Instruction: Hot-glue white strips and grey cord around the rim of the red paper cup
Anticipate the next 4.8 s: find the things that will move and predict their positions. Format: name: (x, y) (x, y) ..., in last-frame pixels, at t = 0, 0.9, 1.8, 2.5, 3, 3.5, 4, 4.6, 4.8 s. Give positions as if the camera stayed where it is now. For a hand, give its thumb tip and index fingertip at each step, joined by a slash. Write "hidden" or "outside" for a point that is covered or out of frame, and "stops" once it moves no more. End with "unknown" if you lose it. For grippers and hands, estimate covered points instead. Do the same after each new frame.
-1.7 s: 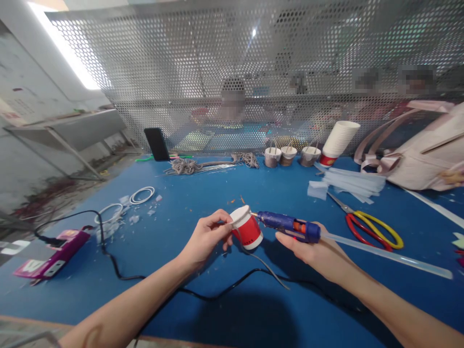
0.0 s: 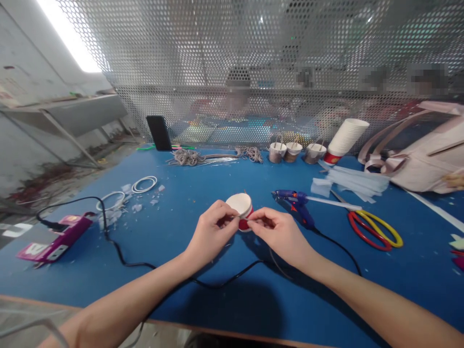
red and white paper cup: (241, 212) (249, 224) (250, 226) (249, 228) (246, 222) (244, 219) (244, 221) (243, 220) (246, 212)
grey cord: (261, 228) (258, 214) (258, 213) (257, 212) (252, 216) (248, 217) (248, 218) (249, 219) (241, 227)
left hand: (246, 219)/(249, 224) (252, 223)/(249, 230) (254, 224)/(252, 230) (247, 221)/(247, 235) (244, 215)/(250, 222) (247, 222)/(251, 227) (246, 225)/(251, 226) (245, 218)/(247, 224) (243, 216)/(245, 216)
right hand: (257, 225)/(257, 227) (265, 216)/(264, 220) (266, 215)/(264, 220) (266, 215)/(257, 211) (263, 219)/(257, 220) (263, 219)/(254, 218) (263, 221)/(261, 226) (263, 225)/(261, 228) (260, 253)/(250, 257)

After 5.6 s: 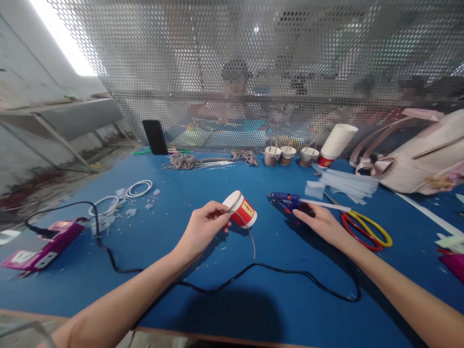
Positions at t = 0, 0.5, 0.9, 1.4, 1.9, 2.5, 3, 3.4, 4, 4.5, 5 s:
red and white paper cup: (241, 210) (243, 217) stops
blue hot glue gun: (288, 201) (290, 214) (284, 239) (277, 237) (273, 242) (272, 246) (272, 246) (272, 247) (280, 236) stops
grey cord: (251, 236) (252, 241) (253, 242) (254, 243) (253, 246) (253, 247) (253, 247) stops
left hand: (241, 215)/(240, 217) (242, 220)/(239, 221) (246, 225)/(247, 227) (248, 225)/(244, 230) (247, 225)/(243, 229) (247, 225)/(242, 229) (246, 225)/(242, 230) (247, 226)/(242, 229) (240, 226)/(238, 228) (238, 225)/(237, 228) (236, 226)/(237, 228)
right hand: (302, 212)/(301, 212) (289, 224)/(288, 227) (282, 246)/(291, 254) (276, 245)/(284, 252) (274, 249)/(278, 255) (274, 254)/(277, 256) (274, 254)/(279, 256) (276, 254)/(280, 257) (278, 243)/(283, 252) (279, 244)/(287, 253) (279, 245)/(289, 255)

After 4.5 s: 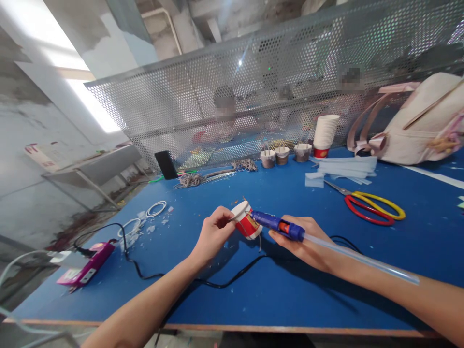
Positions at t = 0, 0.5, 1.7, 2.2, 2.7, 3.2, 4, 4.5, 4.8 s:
blue hot glue gun: (280, 225) (279, 225) (278, 230) (286, 208) (280, 192) (278, 195) stops
grey cord: (260, 240) (259, 239) (260, 240) (259, 237) (257, 237) (257, 238) (249, 221) stops
left hand: (242, 224)/(242, 227) (241, 225)/(242, 227) (244, 225)/(242, 228) (240, 223)/(239, 225) (242, 217)/(240, 220) (243, 219)/(244, 223) (247, 223)/(249, 229) stops
right hand: (280, 233)/(291, 242) (280, 234)/(293, 243) (278, 240)/(289, 247) (283, 217)/(297, 231) (282, 196)/(285, 199) (300, 219)/(307, 224) (260, 222)/(258, 225) (262, 226)/(261, 228) (260, 224)/(263, 227)

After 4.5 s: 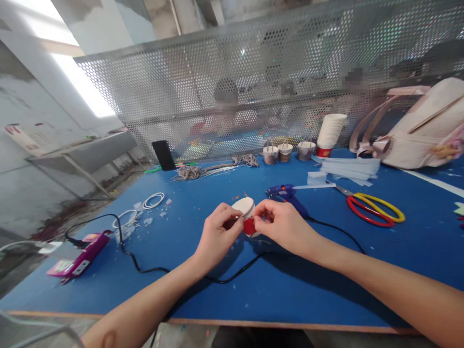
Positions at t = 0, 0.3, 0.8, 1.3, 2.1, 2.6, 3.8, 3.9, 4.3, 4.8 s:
red and white paper cup: (247, 217) (247, 216) (245, 215) (242, 209) (251, 224) (251, 225) (248, 223) (245, 225) (243, 219) (244, 220)
grey cord: (254, 216) (253, 215) (252, 215) (249, 215) (251, 214) (252, 213) (248, 218) stops
left hand: (250, 220)/(254, 223) (249, 220)/(254, 223) (248, 219)/(253, 222) (246, 216)/(251, 218) (247, 220)/(251, 224) (246, 217)/(250, 224) (245, 214)/(253, 219) (245, 212)/(251, 217) (243, 210)/(246, 214) (246, 223)/(251, 224)
right hand: (265, 222)/(264, 224) (264, 221)/(267, 224) (264, 223)/(266, 229) (257, 221)/(261, 223) (264, 214)/(264, 218) (265, 212)/(264, 216) (260, 219)/(258, 220) (260, 220)/(258, 221) (261, 221)/(257, 223) (263, 222)/(257, 219)

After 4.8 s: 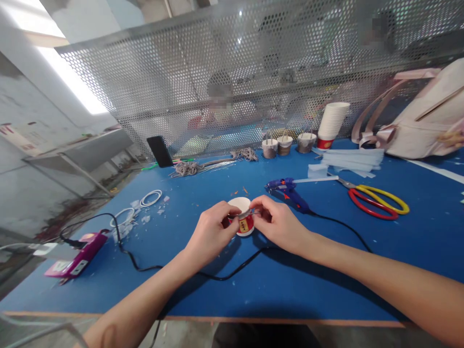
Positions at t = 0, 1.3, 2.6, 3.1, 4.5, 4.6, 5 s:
blue hot glue gun: (283, 188) (283, 188) (286, 190) (281, 224) (284, 218) (283, 221) (282, 222)
grey cord: (246, 214) (243, 214) (245, 234) stops
right hand: (262, 217)/(256, 215) (260, 217)/(262, 223) (289, 197)/(287, 196) (280, 231)/(287, 237) (283, 225)/(297, 235) stops

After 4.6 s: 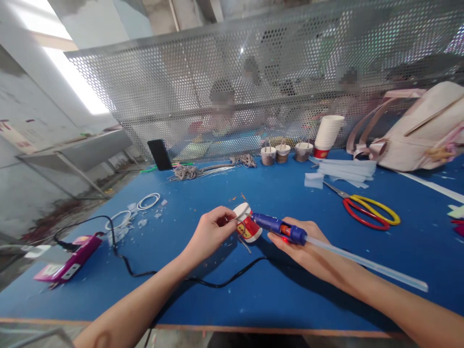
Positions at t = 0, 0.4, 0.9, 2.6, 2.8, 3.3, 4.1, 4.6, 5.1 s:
red and white paper cup: (247, 222) (247, 223) (246, 223) (242, 214) (242, 215) (242, 213) (247, 232) stops
blue hot glue gun: (281, 228) (280, 229) (281, 228) (283, 198) stops
grey cord: (243, 241) (243, 242) (243, 242) (242, 238) (242, 239) (244, 236) (247, 224) stops
right hand: (280, 234)/(293, 244) (279, 234)/(292, 244) (279, 234)/(294, 244) (285, 200)/(288, 205) (303, 215)/(321, 221) (254, 226)/(259, 229) (264, 223)/(265, 231) (265, 225)/(265, 231) (265, 222)/(263, 221)

